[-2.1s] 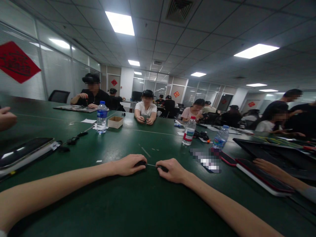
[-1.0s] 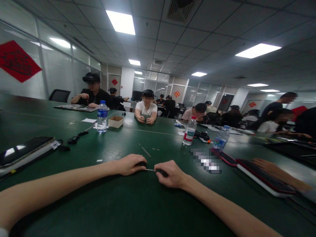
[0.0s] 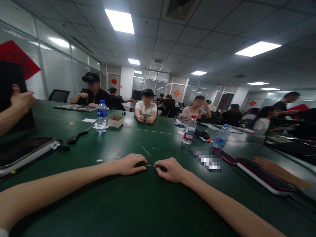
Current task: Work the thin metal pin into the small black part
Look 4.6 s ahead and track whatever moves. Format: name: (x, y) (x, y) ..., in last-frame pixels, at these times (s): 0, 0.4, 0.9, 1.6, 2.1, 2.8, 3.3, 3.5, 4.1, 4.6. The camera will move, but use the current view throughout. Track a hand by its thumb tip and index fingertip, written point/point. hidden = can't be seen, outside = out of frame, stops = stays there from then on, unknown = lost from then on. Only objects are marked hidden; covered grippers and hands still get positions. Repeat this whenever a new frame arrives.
left hand: (162, 167)/(163, 163) (162, 167)/(164, 163) (161, 166)/(164, 161) (161, 165)/(163, 158) (160, 166)/(164, 156) (161, 169)/(162, 158) stops

